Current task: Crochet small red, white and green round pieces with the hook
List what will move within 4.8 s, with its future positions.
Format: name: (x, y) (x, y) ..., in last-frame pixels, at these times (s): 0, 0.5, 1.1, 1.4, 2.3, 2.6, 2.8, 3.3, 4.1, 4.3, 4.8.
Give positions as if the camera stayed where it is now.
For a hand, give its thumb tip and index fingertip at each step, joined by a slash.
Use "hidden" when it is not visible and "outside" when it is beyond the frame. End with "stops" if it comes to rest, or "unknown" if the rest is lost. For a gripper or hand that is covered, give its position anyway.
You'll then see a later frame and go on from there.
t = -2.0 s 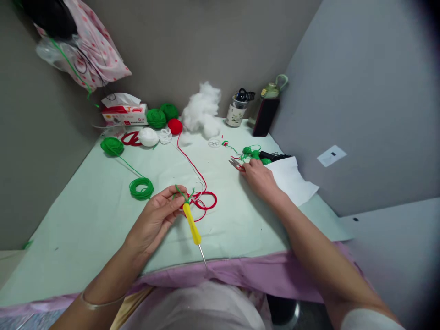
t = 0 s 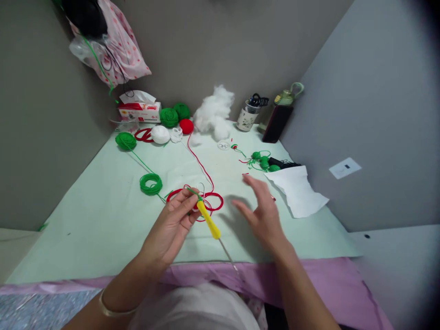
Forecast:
yellow-handled crochet hook: (212, 225) (254, 210) (249, 219) (253, 213) (270, 224) (263, 232) (259, 237) (265, 220) (257, 215) (255, 213) (256, 204)
orange thread snips: (233, 195) (254, 186) stops
small red, white and green crochet piece: (197, 199) (215, 212) (215, 215) (217, 215) (212, 217) (218, 219) (216, 221) (213, 220) (214, 218) (219, 218) (216, 220)
left hand: (200, 195)/(197, 192) (219, 211)/(214, 191) (217, 205)/(214, 193) (219, 212)/(214, 192) (218, 214)/(214, 195) (222, 215)/(220, 198) (221, 213)/(219, 197) (219, 213)/(215, 196) (218, 211)/(218, 199) (221, 213)/(223, 202) (216, 211)/(217, 202)
right hand: (232, 200)/(240, 178) (238, 204)/(225, 202) (217, 213)/(224, 212) (227, 210)/(223, 208) (235, 218)/(222, 221) unknown

